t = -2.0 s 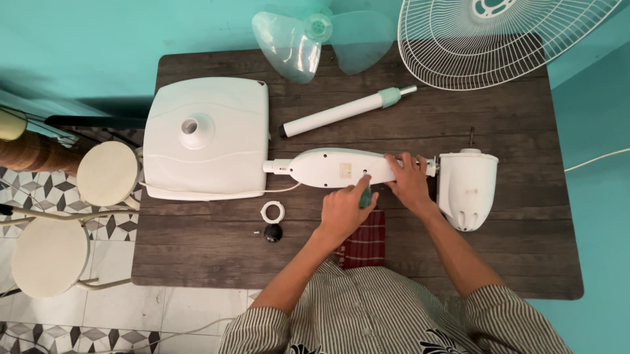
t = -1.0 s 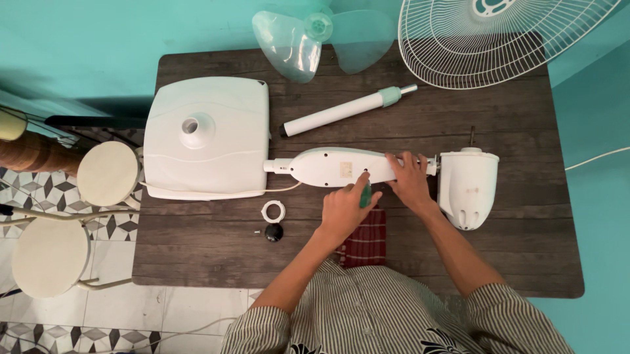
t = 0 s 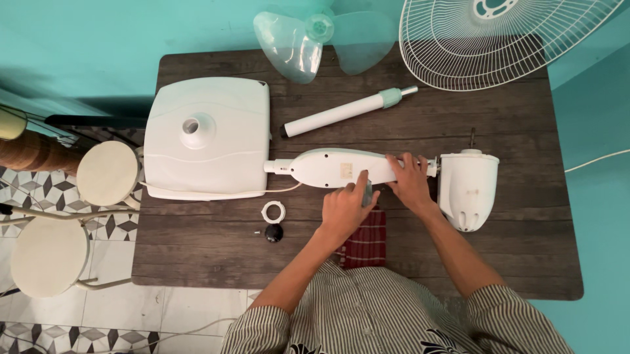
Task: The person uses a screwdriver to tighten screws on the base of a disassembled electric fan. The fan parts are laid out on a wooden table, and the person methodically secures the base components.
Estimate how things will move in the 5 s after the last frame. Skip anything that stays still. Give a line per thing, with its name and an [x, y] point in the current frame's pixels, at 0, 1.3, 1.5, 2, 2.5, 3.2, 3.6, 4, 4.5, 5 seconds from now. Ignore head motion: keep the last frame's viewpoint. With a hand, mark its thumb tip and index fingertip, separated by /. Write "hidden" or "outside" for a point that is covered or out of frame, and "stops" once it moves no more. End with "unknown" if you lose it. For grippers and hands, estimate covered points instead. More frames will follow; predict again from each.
left hand: [376, 193]/[362, 174] [376, 190]/[360, 182] [375, 193]/[363, 174] [361, 198]/[358, 185] [380, 195]/[364, 178] [371, 198]/[358, 191] [379, 193]/[362, 174] [369, 201]/[363, 180] [375, 190]/[355, 191] [365, 202]/[362, 181]

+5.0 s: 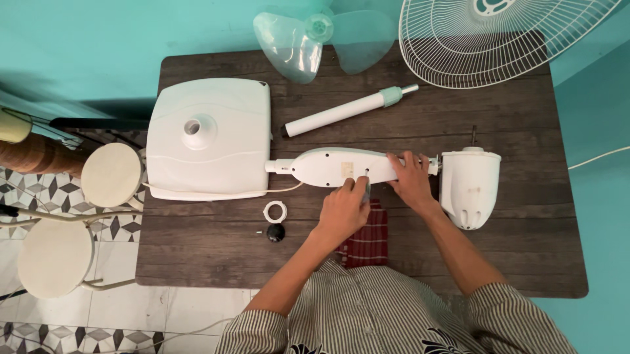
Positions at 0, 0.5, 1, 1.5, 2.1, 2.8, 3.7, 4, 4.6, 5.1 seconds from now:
left hand: [365, 202]/[363, 181] [374, 189]/[353, 193] [360, 201]/[359, 187] [377, 190]/[354, 192] [379, 189]/[359, 187] [372, 191]/[356, 183] [374, 192]/[363, 182] [378, 193]/[363, 177] [373, 193]/[358, 185] [377, 191]/[362, 179]

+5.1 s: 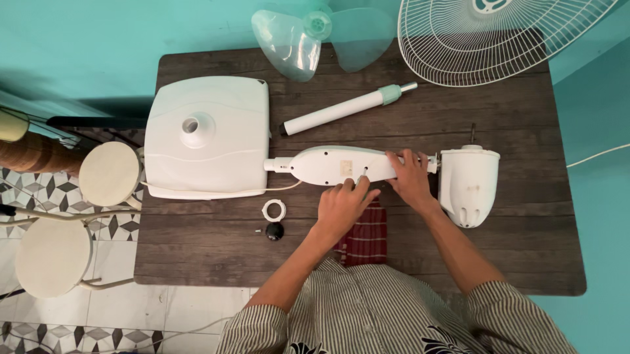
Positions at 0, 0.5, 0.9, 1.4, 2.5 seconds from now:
green-handled screwdriver: [365, 189] [366, 186] [363, 187] [364, 186] [324, 201]
left hand: [377, 191]/[361, 179] [372, 191]/[358, 186] [373, 186]/[358, 171] [377, 186]/[357, 192] [310, 210]/[305, 204]

